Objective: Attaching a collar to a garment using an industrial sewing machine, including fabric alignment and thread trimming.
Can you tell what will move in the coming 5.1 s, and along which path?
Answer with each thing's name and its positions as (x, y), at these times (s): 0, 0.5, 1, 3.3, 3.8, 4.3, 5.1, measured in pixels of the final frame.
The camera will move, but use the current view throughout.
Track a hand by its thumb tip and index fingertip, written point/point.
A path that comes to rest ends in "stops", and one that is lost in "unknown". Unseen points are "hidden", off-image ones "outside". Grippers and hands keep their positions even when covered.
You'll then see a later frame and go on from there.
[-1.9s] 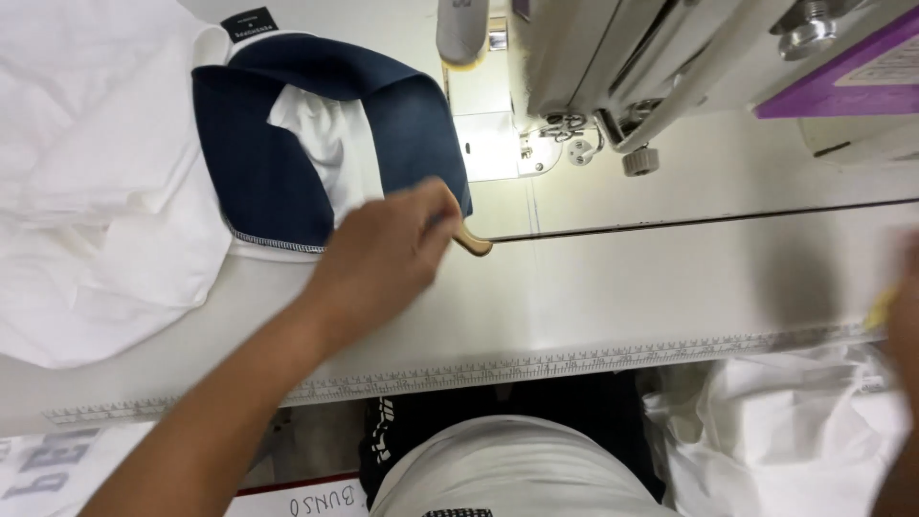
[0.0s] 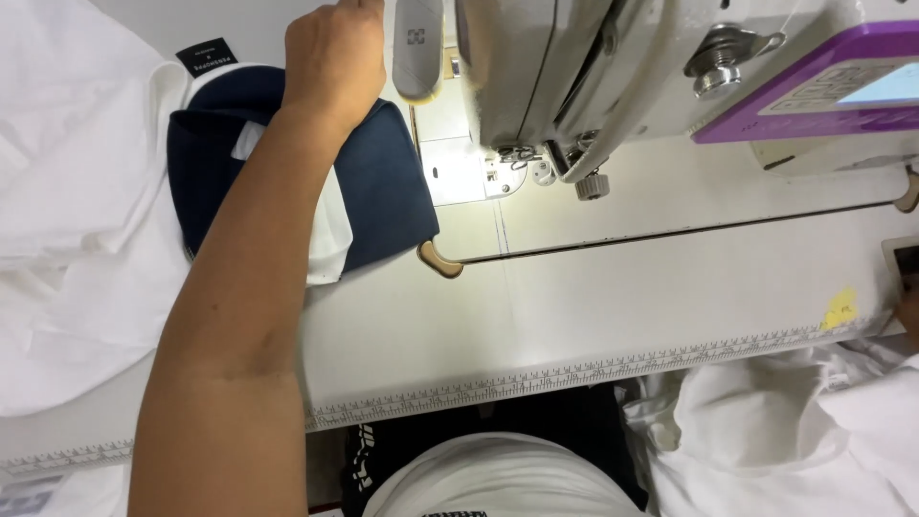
white shirt with navy collar: (129, 208) (129, 208) (129, 208) (129, 208) (129, 208) (129, 208) (127, 251)
left hand: (341, 46)/(374, 9) (337, 52)/(357, 31) (357, 56)/(344, 48) unknown

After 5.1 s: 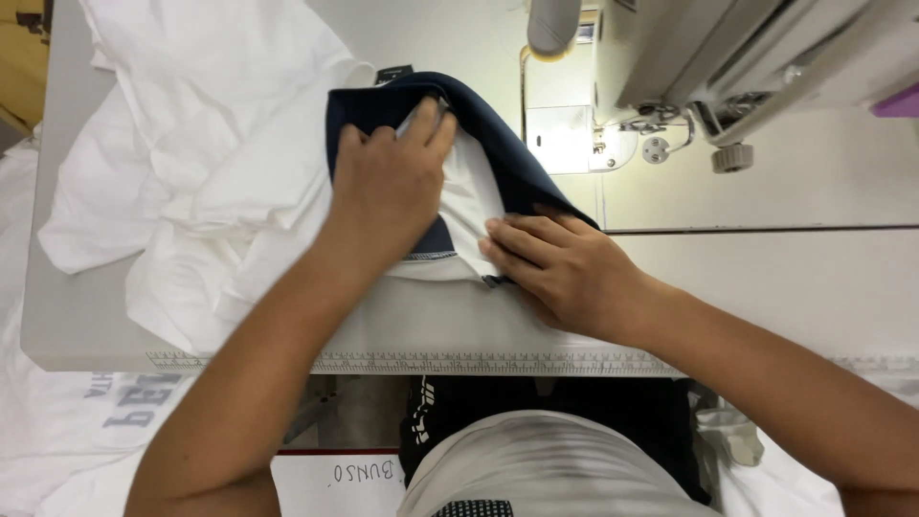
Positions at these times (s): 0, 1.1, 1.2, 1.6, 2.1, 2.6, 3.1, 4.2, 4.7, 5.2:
white shirt with navy collar: (273, 180) (399, 137) (393, 142) (392, 133) (407, 119) (401, 125) (379, 133) (380, 130) (396, 120) (404, 112)
left hand: (436, 163)/(458, 131) (559, 187)/(538, 207) (562, 172)/(539, 191) (568, 166)/(571, 113) (591, 153)/(589, 106) (589, 156)/(584, 105) (585, 155)/(581, 101) (583, 159)/(582, 103) (594, 159)/(575, 115) (592, 147)/(583, 99)
right hand: (514, 273)/(488, 253) (629, 264)/(593, 212) (632, 253)/(591, 220) (632, 253)/(586, 229) (655, 237)/(613, 218) (658, 255)/(620, 172) (635, 250)/(617, 153) (638, 247)/(602, 215) (655, 241)/(619, 224) (649, 232)/(614, 215)

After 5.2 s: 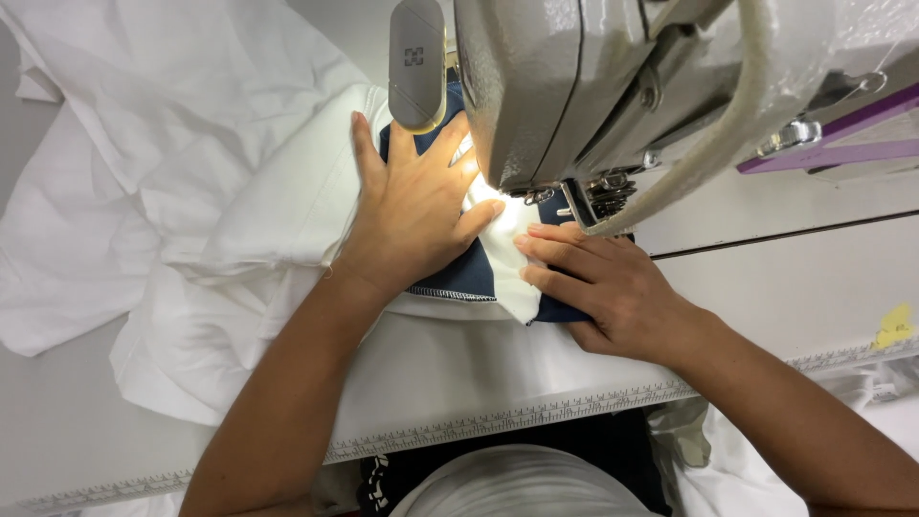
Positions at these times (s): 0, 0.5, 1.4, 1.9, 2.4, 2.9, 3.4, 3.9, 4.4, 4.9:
white shirt with navy collar: (273, 208) (271, 198) (270, 187) (266, 189) (322, 178) (289, 198) (309, 252) (323, 246) (310, 244) (327, 252)
left hand: (498, 200)/(482, 149) (482, 190)/(470, 157) (490, 261)/(500, 231) (480, 231)/(476, 221) (454, 95)/(478, 95) (435, 159)/(446, 180) (524, 380)/(518, 398) (491, 288)/(486, 296) (494, 307)/(490, 319) (520, 342)/(527, 365)
right hand: (564, 288)/(527, 274) (559, 288)/(523, 271) (546, 298)/(524, 282) (554, 272)/(528, 256) (534, 259)/(523, 266) (537, 261)/(519, 262) (561, 270)/(545, 259) (564, 302)/(559, 297) (541, 321)/(531, 326) (564, 319)/(558, 313)

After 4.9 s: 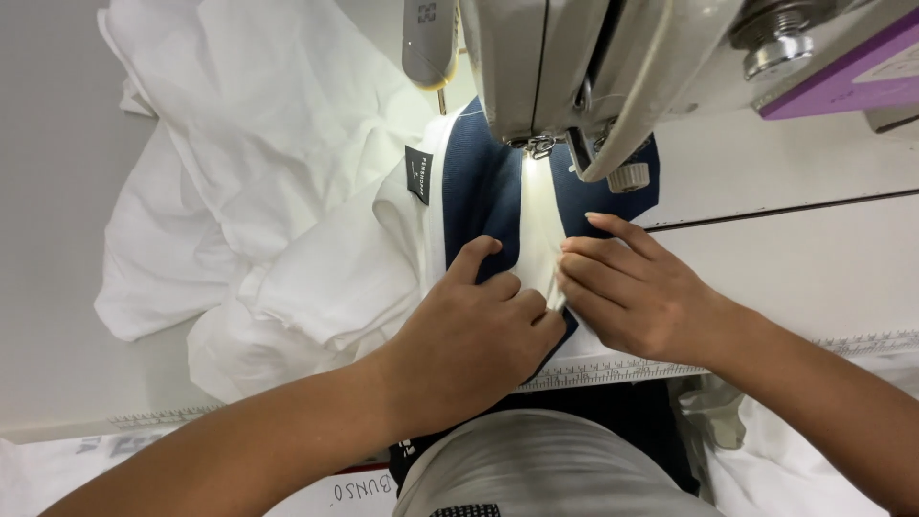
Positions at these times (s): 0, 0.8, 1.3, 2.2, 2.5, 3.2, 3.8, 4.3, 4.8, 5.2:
white shirt with navy collar: (330, 215) (318, 203) (297, 157) (301, 210) (310, 205) (307, 183) (296, 196) (312, 215) (297, 218) (300, 203)
left hand: (520, 311)/(526, 334) (525, 264)/(528, 218) (506, 245)/(485, 198) (509, 256)/(477, 255) (524, 250)/(509, 222) (504, 193)/(507, 178) (480, 277)/(477, 264) (553, 384)/(543, 378) (601, 384)/(604, 386) (518, 248)/(503, 246)
right hand: (569, 291)/(564, 285) (582, 282)/(575, 278) (561, 242)/(552, 236) (594, 294)/(562, 283) (573, 278)/(567, 271) (561, 249)/(551, 240) (560, 227)/(542, 222) (564, 247)/(545, 237) (577, 277)/(555, 278) (589, 304)/(583, 288)

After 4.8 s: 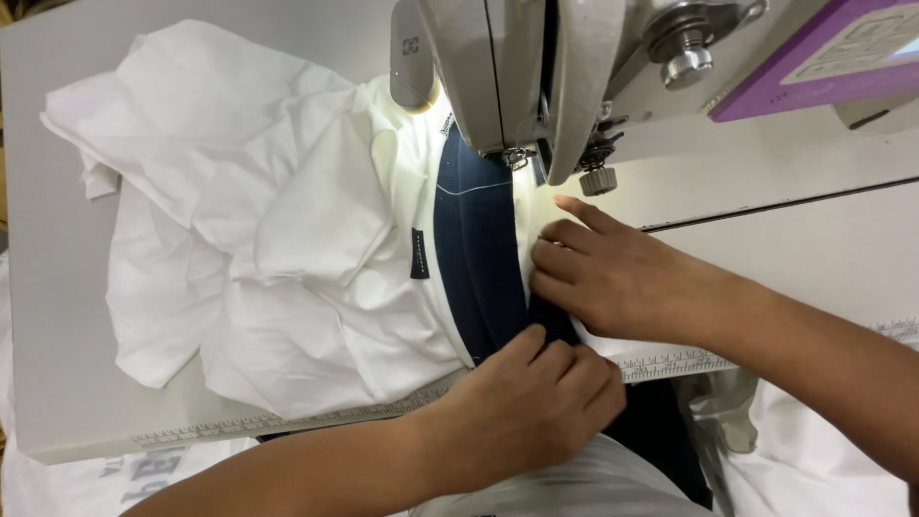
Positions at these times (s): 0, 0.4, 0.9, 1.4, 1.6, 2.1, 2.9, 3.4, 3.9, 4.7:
white shirt with navy collar: (302, 230) (304, 217) (303, 210) (298, 213) (304, 209) (298, 201) (296, 217) (295, 208) (300, 213) (303, 210)
left hand: (591, 372)/(594, 375) (509, 248)/(495, 248) (521, 252)/(499, 263) (513, 245)/(508, 209) (507, 243)/(507, 202) (492, 226)/(471, 218) (505, 231)/(502, 212) (490, 219)/(476, 206) (513, 232)/(503, 222) (502, 221)/(499, 198)
right hand: (569, 275)/(547, 277) (582, 300)/(574, 285) (574, 256)/(546, 265) (583, 259)/(540, 259) (575, 264)/(544, 265) (585, 291)/(532, 236) (595, 285)/(551, 269) (572, 266)/(539, 251) (578, 267)/(540, 251) (574, 256)/(534, 229)

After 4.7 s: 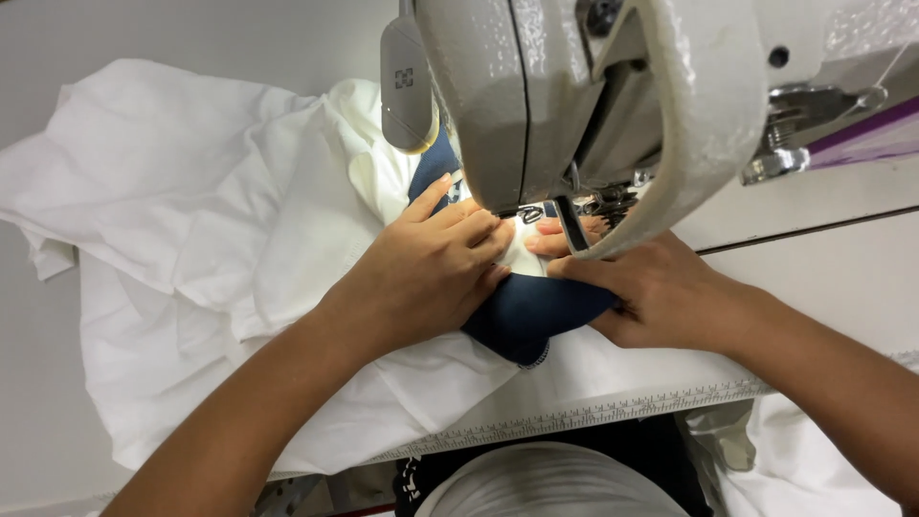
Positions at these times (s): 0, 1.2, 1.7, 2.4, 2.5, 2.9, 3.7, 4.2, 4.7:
white shirt with navy collar: (287, 258) (293, 266) (290, 262) (277, 274) (272, 280) (298, 261) (289, 259) (274, 264) (263, 257)
left hand: (506, 264)/(502, 239) (530, 301)/(518, 247) (525, 302)/(518, 239) (399, 138)/(415, 112) (427, 116)/(414, 21) (419, 93)/outside (418, 129)/(429, 104) (420, 118)/(411, 124) (418, 138)/(408, 114)
right hand: (581, 296)/(540, 270) (599, 311)/(559, 293) (602, 311)/(557, 286) (589, 278)/(546, 253) (587, 278)/(554, 254) (582, 278)/(568, 270) (574, 284)/(549, 266) (574, 281)/(540, 248) (575, 271)/(543, 249)

